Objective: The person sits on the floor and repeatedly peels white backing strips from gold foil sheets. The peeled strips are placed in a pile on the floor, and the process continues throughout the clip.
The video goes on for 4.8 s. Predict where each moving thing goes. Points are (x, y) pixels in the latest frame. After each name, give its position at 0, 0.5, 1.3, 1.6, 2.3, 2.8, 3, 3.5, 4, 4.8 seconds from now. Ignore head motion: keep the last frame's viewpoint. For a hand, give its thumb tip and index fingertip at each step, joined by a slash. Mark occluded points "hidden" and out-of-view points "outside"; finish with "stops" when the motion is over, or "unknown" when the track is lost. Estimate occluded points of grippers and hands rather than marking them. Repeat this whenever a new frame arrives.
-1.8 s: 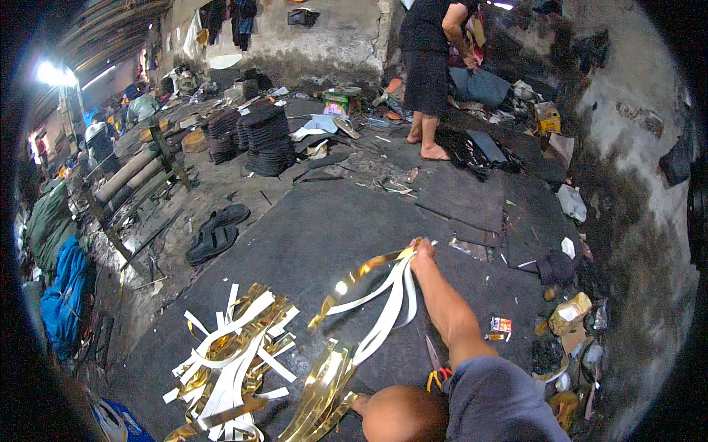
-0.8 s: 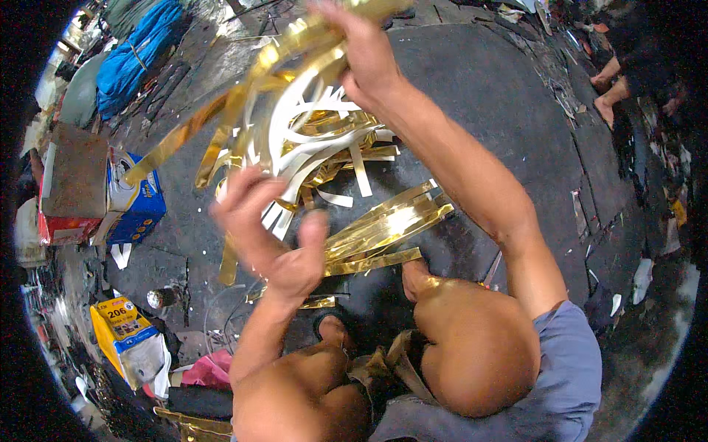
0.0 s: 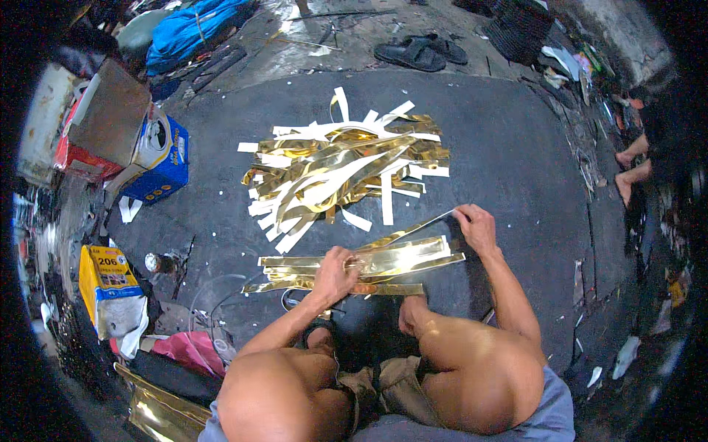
gold foil strip with white backing: (404, 232) (395, 235) (401, 234) (407, 229) (376, 248) (394, 221) (390, 264) hidden hidden hidden
bunch of white-backed gold strips: hidden hidden hidden hidden hidden hidden hidden (475, 301) (411, 244) (489, 272)
bunch of gold and white strips: hidden hidden hidden hidden hidden hidden hidden (295, 258) (372, 253) (241, 230)
left hand: (356, 270)/(351, 257) (383, 282)/(384, 275) (388, 281)/(387, 272) (398, 253)/(391, 251) (389, 266)/(389, 276) (287, 224)/(300, 218) (177, 234)/(180, 219) (333, 239)/(323, 238) (397, 253)/(385, 265) (170, 240)/(173, 232)
right hand: (455, 216)/(456, 213) (442, 218)/(441, 207) (443, 223)/(453, 216) (434, 221)/(431, 220) (390, 262)/(385, 269) (482, 230)/(473, 225) (556, 244)/(546, 237) (462, 250)/(460, 263) (393, 242)/(388, 249) (548, 252)/(543, 248)

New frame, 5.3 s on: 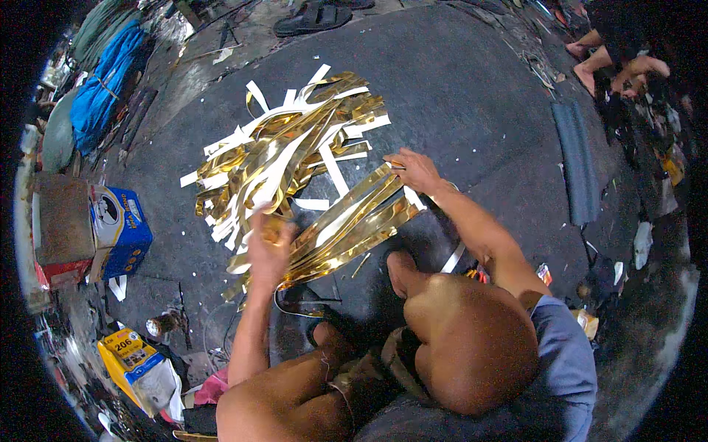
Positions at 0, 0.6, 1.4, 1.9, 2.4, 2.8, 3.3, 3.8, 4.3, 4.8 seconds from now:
bunch of white-backed gold strips: (416, 199) (389, 205) (478, 200) (466, 201) (456, 208) (426, 202) (449, 197) (465, 222) (480, 229) (420, 217)
bunch of gold and white strips: (269, 234) (325, 237) (205, 267) (234, 242) (287, 269) (298, 257) (270, 249) (221, 282) (282, 274) (301, 263)
left hand: (283, 227)/(273, 216) (356, 231)/(346, 240) (152, 273)/(155, 260) (228, 229)/(222, 226) (349, 251)/(345, 255) (364, 222)/(364, 223) (222, 226)/(231, 223) (161, 258)/(166, 258) (337, 252)/(332, 255) (356, 255)/(346, 262)
right hand: (392, 170)/(390, 160) (354, 231)/(356, 232) (528, 150)/(524, 144) (404, 177)/(396, 166) (408, 193)/(413, 191) (364, 218)/(365, 222) (467, 150)/(452, 142) (462, 189)/(464, 172) (428, 213)/(417, 198) (382, 240)/(384, 234)

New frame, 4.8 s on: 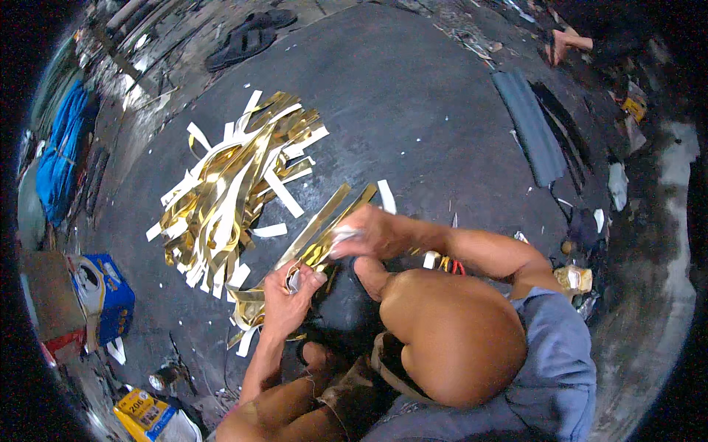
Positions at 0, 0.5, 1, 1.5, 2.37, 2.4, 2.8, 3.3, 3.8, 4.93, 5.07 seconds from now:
bunch of white-backed gold strips: (371, 221) (322, 244) (448, 187) (436, 192) (351, 222) (349, 221) (342, 222) (378, 207) (415, 163) (142, 129) (128, 152)
bunch of gold and white strips: (265, 293) (276, 284) (191, 326) (228, 286) (270, 289) (268, 290) (266, 287) (231, 291) (203, 311) (276, 245) (275, 253)
left hand: (316, 273)/(308, 282) (306, 273)/(307, 277) (142, 351)/(142, 343) (237, 268)/(227, 269) (319, 267)/(316, 269) (319, 268)/(314, 264) (318, 276)/(317, 279) (197, 284)/(198, 285) (149, 301)/(153, 306) (265, 223)/(269, 236) (255, 234)/(265, 242)
right hand: (338, 253)/(339, 246) (304, 264)/(301, 267) (504, 127)/(497, 130) (388, 195)/(375, 183) (312, 256)/(313, 263) (313, 258)/(314, 265) (311, 265)/(318, 268) (376, 148)/(371, 154) (438, 76)/(427, 85) unknown

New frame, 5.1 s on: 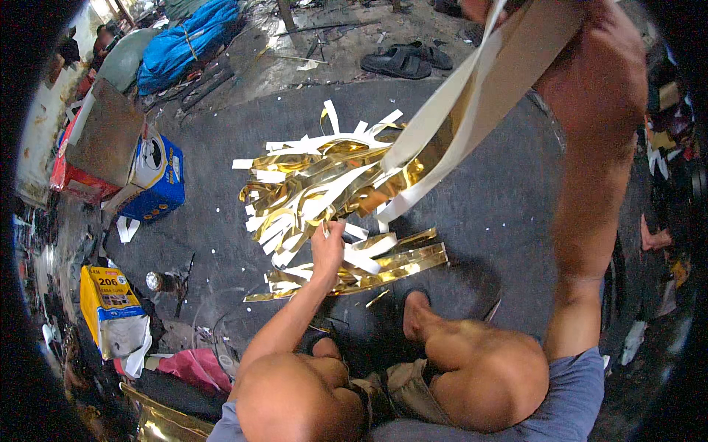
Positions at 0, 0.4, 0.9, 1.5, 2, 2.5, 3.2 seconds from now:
bunch of white-backed gold strips: (465, 116) (480, 72) (542, 213) (506, 210) (529, 119) (525, 186) (474, 180)
bunch of gold and white strips: (352, 249) (369, 237) (391, 241) (268, 240) (388, 285) (377, 230) (301, 236)
left hand: (346, 223)/(348, 235) (347, 205)/(388, 220) (310, 207)/(324, 205) (200, 228)/(205, 246) (388, 237)/(423, 262) (333, 185)/(371, 188) (248, 209)/(250, 211)

